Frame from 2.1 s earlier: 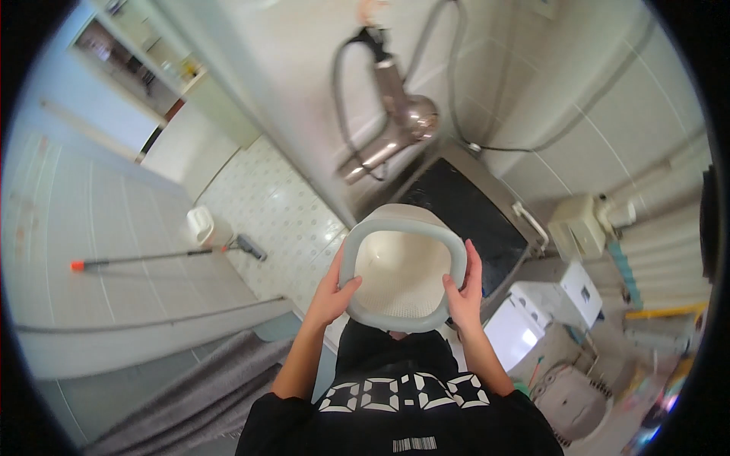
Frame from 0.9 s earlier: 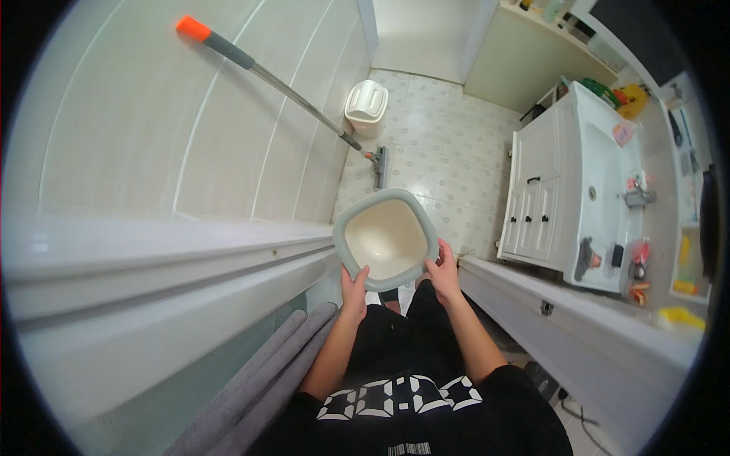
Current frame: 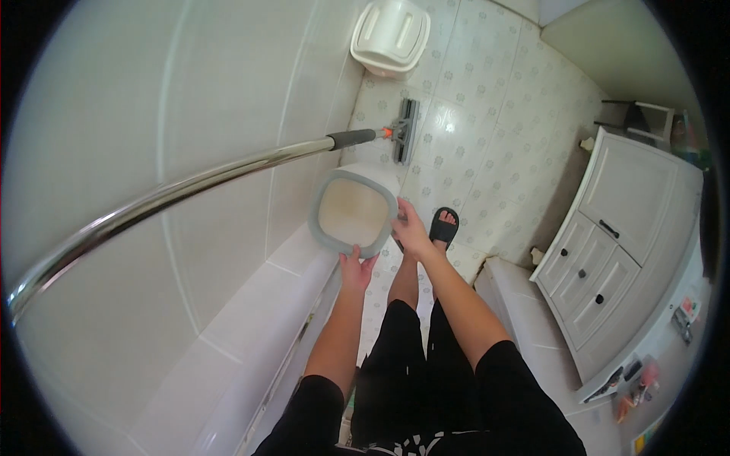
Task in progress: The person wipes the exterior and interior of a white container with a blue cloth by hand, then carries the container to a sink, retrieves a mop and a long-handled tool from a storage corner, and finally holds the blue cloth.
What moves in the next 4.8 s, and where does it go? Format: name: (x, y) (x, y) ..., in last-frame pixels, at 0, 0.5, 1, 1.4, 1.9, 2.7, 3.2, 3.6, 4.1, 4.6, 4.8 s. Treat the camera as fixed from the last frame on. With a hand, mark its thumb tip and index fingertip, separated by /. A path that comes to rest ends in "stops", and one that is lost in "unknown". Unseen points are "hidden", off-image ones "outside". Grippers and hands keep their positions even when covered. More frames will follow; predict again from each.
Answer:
white bin with grey rim: (355, 211) (353, 195) (345, 193) (351, 193) (351, 193) (351, 193) (351, 193) (351, 193) (351, 193) hidden hidden
mop with orange-tipped handle: (245, 166) (245, 166) (245, 166) (245, 166) (235, 136) (393, 231) (372, 392) (363, 406) outside outside outside
left hand: (363, 242)/(353, 235) (357, 219)/(350, 214) (352, 218)/(347, 217) (336, 198)/(320, 187) (130, 232)/(114, 180) (274, 395)/(333, 401) outside outside outside outside outside
right hand: (397, 218)/(405, 196) (383, 204)/(393, 188) (398, 210)/(400, 204) (400, 208)/(398, 207) (270, 204)/(256, 138) (352, 309)/(316, 288) (400, 418)/(388, 407) outside outside (317, 449)/(307, 449) (308, 445)/(295, 446)

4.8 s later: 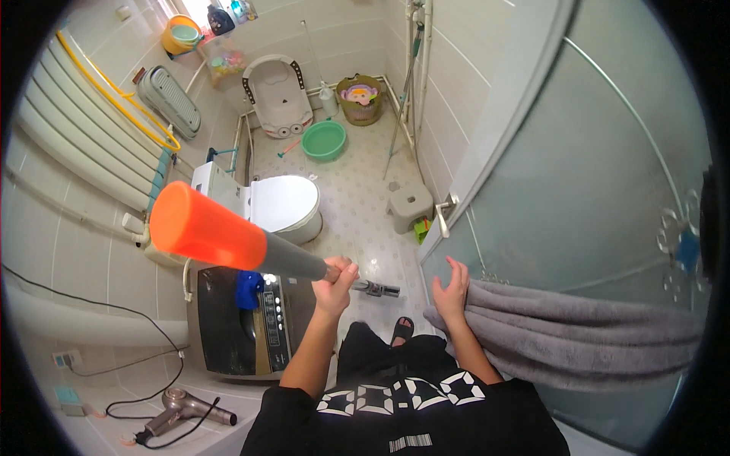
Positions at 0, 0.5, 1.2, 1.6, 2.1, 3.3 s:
mop with orange-tipped handle: (316, 269) (346, 166) (414, 113) (442, 122) (463, 148) (529, 319)
frosted glass door: (582, 228) (582, 228) (557, 275) (532, 290) (445, 353) (367, 438)
left hand: (353, 264)/(345, 280) (369, 151)/(361, 163) (434, 105)/(422, 115) (455, 121)/(440, 121) (468, 147)/(453, 144) (537, 330)/(523, 318)
right hand: (438, 278)/(448, 258) (438, 236)/(451, 225) (441, 228)/(439, 239) (432, 240)/(427, 244) (369, 267)/(374, 274) (321, 310)/(327, 320)

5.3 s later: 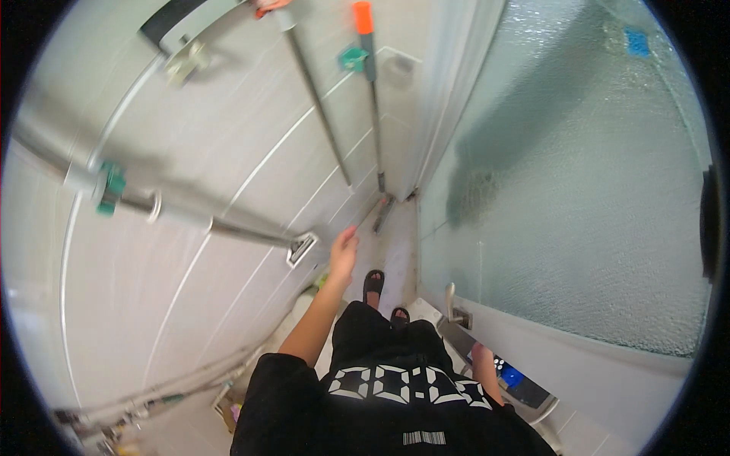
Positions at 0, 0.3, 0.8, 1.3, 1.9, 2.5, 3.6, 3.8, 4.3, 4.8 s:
teal-handled mop pole: (215, 385) (215, 385) (215, 385) (206, 385) (217, 408) (205, 439) (311, 242) (304, 224) (303, 199) (295, 209)
left hand: (354, 237)/(354, 226) (315, 297)/(313, 286) (263, 377)/(257, 372) (197, 391)/(185, 392) (202, 409)/(201, 409) (182, 439)/(182, 439) (316, 238)/(296, 233) (309, 216)/(292, 211) (305, 188)/(293, 183) (297, 194)/(286, 189)
right hand: (476, 324)/(474, 320) (448, 326)/(444, 325) (355, 330)/(352, 331) (230, 386)/(229, 385) (259, 372)/(258, 372) (311, 360)/(307, 359) (422, 322)/(418, 317) (426, 319)/(423, 315) (439, 331)/(439, 332) (444, 326)/(440, 335)

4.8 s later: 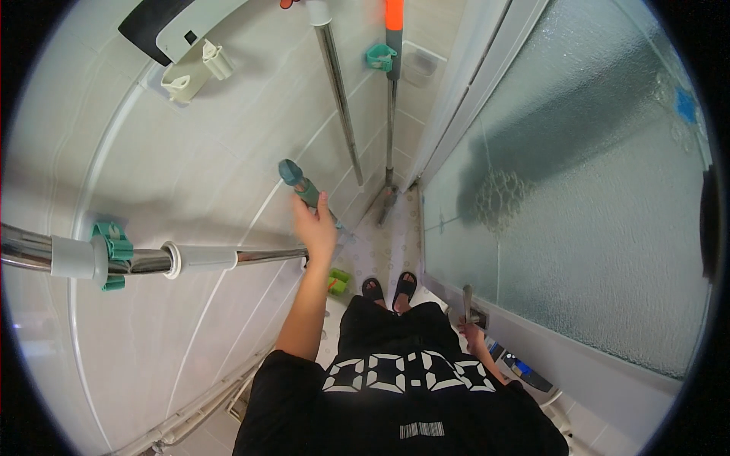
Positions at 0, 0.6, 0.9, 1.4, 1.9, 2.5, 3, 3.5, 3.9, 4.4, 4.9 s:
mop with orange-tipped handle: (390, 120) (390, 120) (390, 120) (390, 120) (390, 120) (404, 110) (406, 109) (395, 110) (397, 122) stops
frosted glass door: (553, 199) (553, 199) (553, 199) (553, 199) (553, 199) (553, 199) (553, 199) (553, 199) (553, 199) (553, 199) (584, 208)
left hand: (324, 192)/(310, 187) (334, 193)/(320, 188) (334, 194)/(321, 193) (343, 206)/(337, 210) (380, 179)/(371, 159) (411, 118)/(395, 98) (411, 114)/(399, 95) (407, 117)/(393, 94) (395, 159)/(380, 129) (385, 242)/(380, 220) (498, 310)/(506, 262)
right hand: (461, 314)/(457, 323) (464, 317)/(472, 318) (463, 317)/(467, 317) (446, 317)/(445, 315) (405, 231)/(408, 218) (400, 129)/(408, 110) (399, 117)/(401, 104) (395, 115)/(396, 107) (405, 145)/(411, 134) (405, 276)/(404, 268) (455, 321)/(456, 315)

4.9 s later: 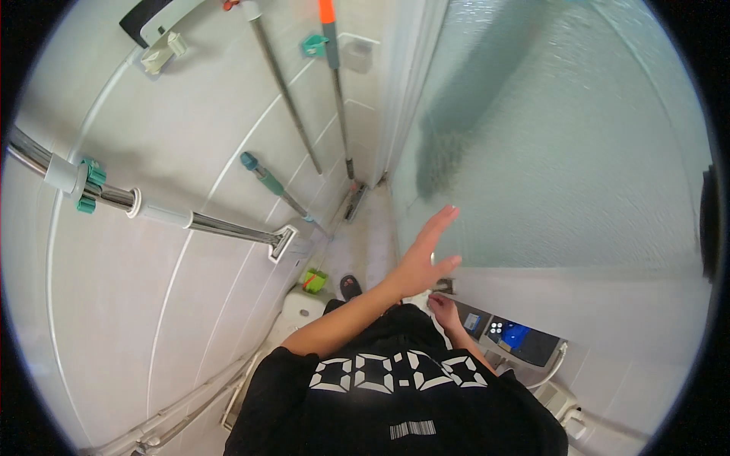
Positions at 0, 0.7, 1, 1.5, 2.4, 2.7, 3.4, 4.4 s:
frosted glass door: (536, 160) (541, 158) (497, 137) (328, 114) (257, 91) stops
blue cloth: (514, 335) (514, 335) (514, 335) (514, 335) (514, 335) (514, 335) (513, 318) (544, 114)
left hand: (455, 261)/(452, 210) (522, 305)/(525, 259) (460, 304)/(450, 265) (308, 257)/(290, 245) (420, 310)/(427, 281) (474, 315)/(484, 301) (497, 301)/(503, 297) (533, 111)/(531, 115)
right hand: (429, 299)/(429, 294) (492, 283)/(484, 265) (438, 297)/(436, 280) (330, 301)/(331, 260) (466, 309)/(487, 297) (504, 333)/(524, 336) (496, 320)/(505, 325) (542, 132)/(545, 129)

